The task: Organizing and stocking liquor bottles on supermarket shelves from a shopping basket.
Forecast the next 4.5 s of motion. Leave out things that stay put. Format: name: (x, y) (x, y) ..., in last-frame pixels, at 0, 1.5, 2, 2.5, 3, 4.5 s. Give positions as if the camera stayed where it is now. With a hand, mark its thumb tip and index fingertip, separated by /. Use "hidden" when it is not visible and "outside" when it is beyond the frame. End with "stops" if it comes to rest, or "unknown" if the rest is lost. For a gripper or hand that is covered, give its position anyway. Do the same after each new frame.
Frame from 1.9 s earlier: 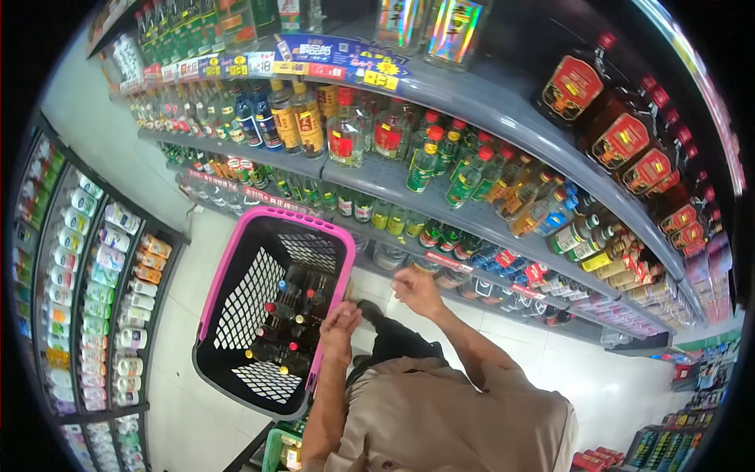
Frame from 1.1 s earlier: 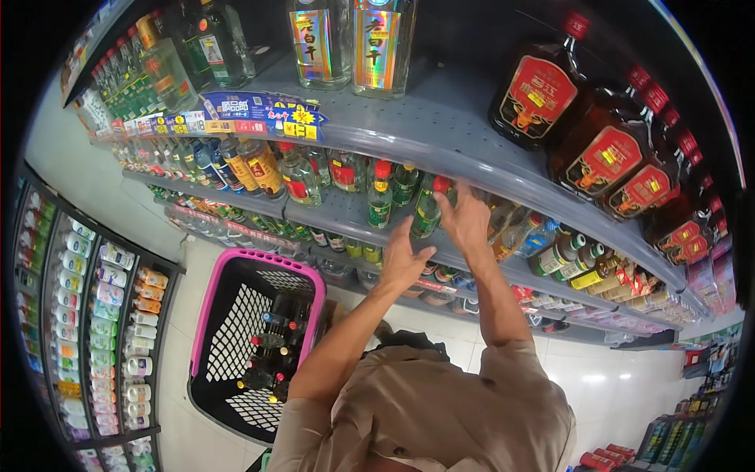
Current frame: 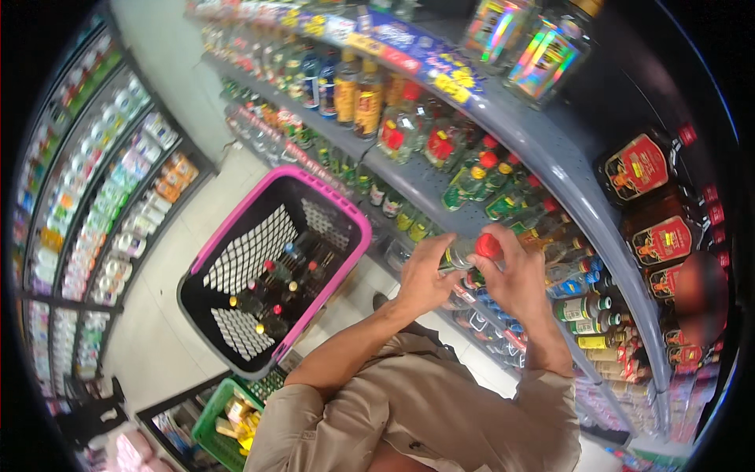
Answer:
small red-capped bottle with green label: (465, 254) (308, 233) stops
left hand: (458, 275)/(452, 237) (309, 231)/(312, 229) (310, 236)/(313, 238) (310, 237)/(313, 239) (308, 236)/(311, 238) (399, 251)/(390, 226)
right hand: (476, 259)/(487, 232) (311, 231)/(311, 222) (309, 234)/(307, 227) (307, 233)/(306, 224) (312, 234)/(308, 226) (472, 218)/(486, 204)

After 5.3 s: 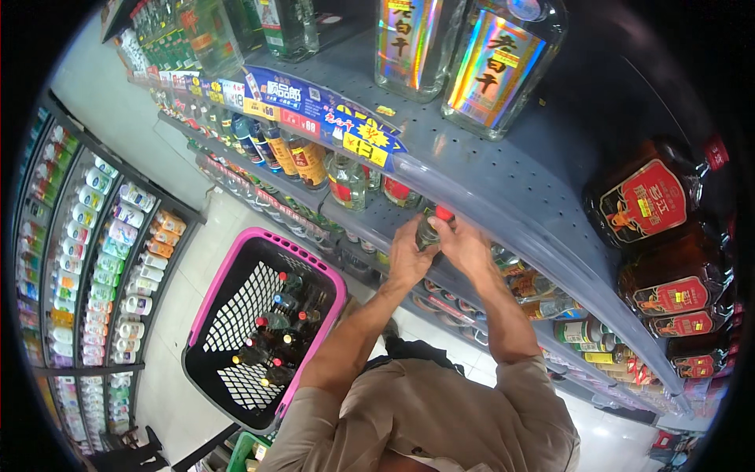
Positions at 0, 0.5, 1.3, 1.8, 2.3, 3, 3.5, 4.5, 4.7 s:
small red-capped bottle with green label: (431, 228) (397, 285) (293, 306) (312, 294) (317, 297) stops
left hand: (438, 245)/(419, 214) (408, 297)/(382, 267) (312, 312)/(291, 306) (315, 293)/(318, 292) (328, 286)/(330, 287) (321, 292)/(330, 291) (322, 295)/(331, 295) (325, 295)/(335, 297) (320, 294)/(329, 295)
right hand: (430, 225)/(437, 211) (395, 293)/(399, 265) (286, 305)/(285, 291) (310, 291)/(311, 282) (309, 287)/(319, 291) (318, 291)/(322, 289) (321, 298)/(323, 291) stops

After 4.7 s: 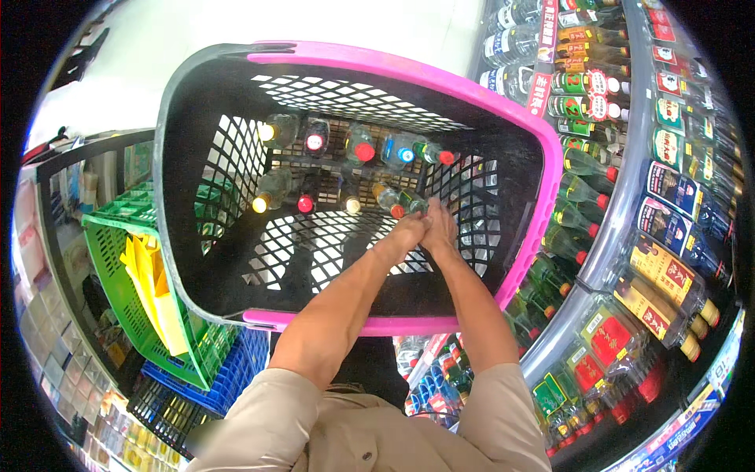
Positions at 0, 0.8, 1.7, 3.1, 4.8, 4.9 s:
left hand: (431, 216)/(424, 213) (350, 250)/(369, 241) (265, 211)/(265, 195) (278, 158)/(274, 140) unknown
right hand: (420, 215)/(430, 206) (387, 243)/(390, 227) (313, 186)/(325, 168) (276, 136)/(289, 125) unknown

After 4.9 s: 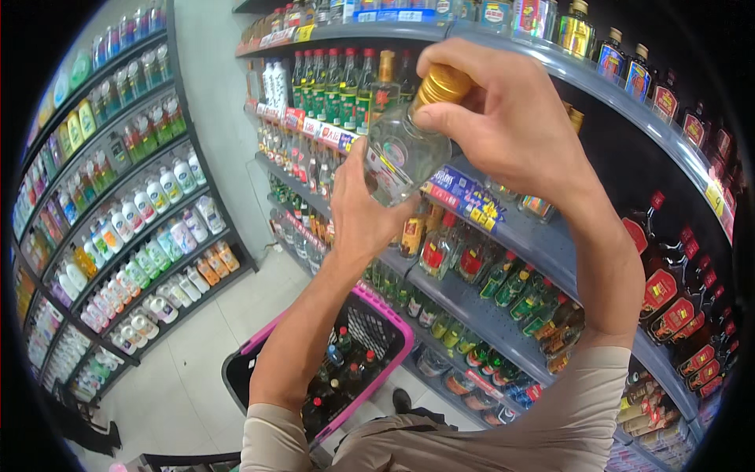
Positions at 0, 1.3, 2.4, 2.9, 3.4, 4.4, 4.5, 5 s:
gold-capped clear bottle with white and green label: (405, 151) (424, 102) (420, 108) (417, 107) stops
left hand: (409, 201)/(362, 146) (425, 138)/(393, 108) (422, 150)/(394, 128) stops
right hand: (429, 116)/(432, 84) (425, 74)/(427, 61) (415, 73)/(420, 60) (411, 71)/(417, 58) (408, 72)/(414, 58) (426, 85)/(430, 64) (428, 88)/(431, 67) (431, 98)/(433, 82)

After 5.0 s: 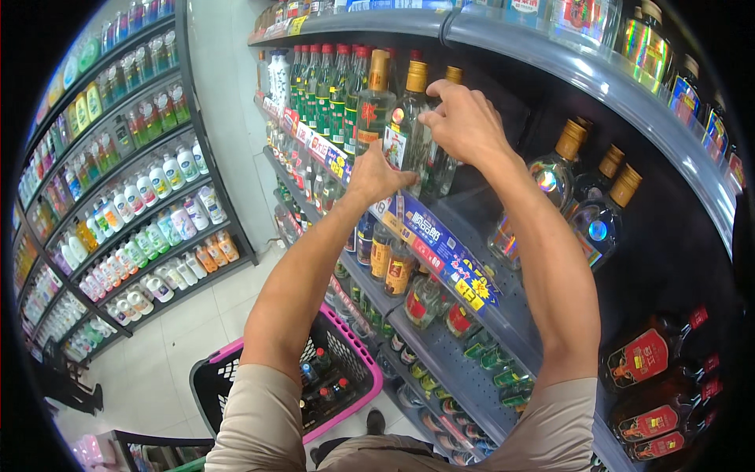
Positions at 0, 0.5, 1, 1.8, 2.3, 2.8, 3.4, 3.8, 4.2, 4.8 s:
gold-capped clear bottle with holographic label: hidden hidden hidden (264, 423) (269, 425) (258, 422) (219, 408) (224, 403) (257, 415) (524, 287)
left hand: (417, 181)/(387, 152) (353, 190)/(331, 166) (223, 388)/(227, 389) (263, 427)/(269, 425) (265, 427)/(271, 425) (257, 427)/(259, 422) (248, 419)/(211, 398) (254, 412)/(216, 384) (290, 409)/(244, 370) (530, 298)/(457, 189)
right hand: (429, 118)/(436, 95) (368, 128)/(376, 106) (222, 310)/(219, 292) (277, 432)/(270, 421) (279, 436)/(273, 426) (257, 420)/(257, 415) (214, 404)/(203, 396) (220, 409)/(203, 388) (245, 453)/(228, 430) unknown

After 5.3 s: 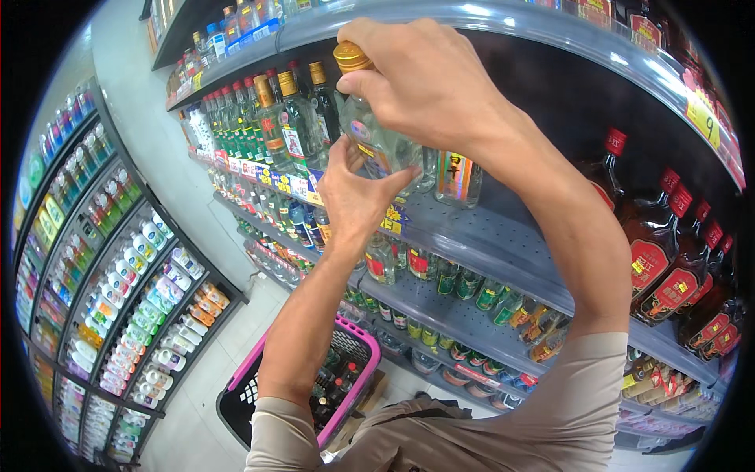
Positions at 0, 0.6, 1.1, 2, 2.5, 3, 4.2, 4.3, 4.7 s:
left hand: (414, 169)/(346, 139) (410, 175)/(360, 149) (413, 175)/(365, 148) (408, 170)/(372, 155) (410, 170)/(372, 158) (412, 174)/(373, 157) (277, 398)/(266, 388) (279, 410)/(270, 400) (274, 428)/(270, 421)
right hand: (352, 79)/(356, 51) (371, 86)/(376, 64) (376, 82)/(382, 63) (368, 80)/(377, 67) (373, 80)/(380, 61) (374, 83)/(385, 64) (291, 388)/(292, 377) (294, 401)/(295, 391) (306, 397)/(304, 390)

